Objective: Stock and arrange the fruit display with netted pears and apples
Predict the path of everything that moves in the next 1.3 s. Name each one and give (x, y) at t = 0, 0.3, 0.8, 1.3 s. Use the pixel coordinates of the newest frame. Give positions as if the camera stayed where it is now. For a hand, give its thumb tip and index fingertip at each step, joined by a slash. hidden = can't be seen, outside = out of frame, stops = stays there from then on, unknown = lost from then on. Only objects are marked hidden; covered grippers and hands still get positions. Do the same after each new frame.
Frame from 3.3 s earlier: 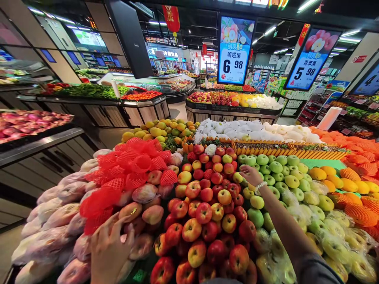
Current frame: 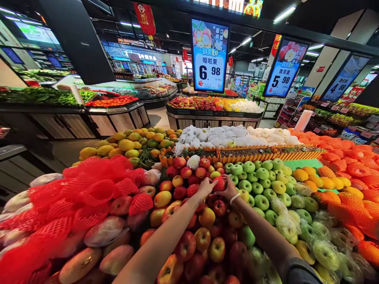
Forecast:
red apple: (219, 185) (219, 186) (227, 182) (225, 181)
red foam fruit net: (219, 183) (217, 184) (203, 178) (187, 174)
left hand: (218, 181)/(213, 182) (215, 183)/(212, 182) (197, 177)/(198, 172) (204, 179)/(194, 169)
right hand: (214, 192)/(220, 177) (216, 189)/(219, 180) (222, 184)/(230, 177) (224, 188)/(225, 176)

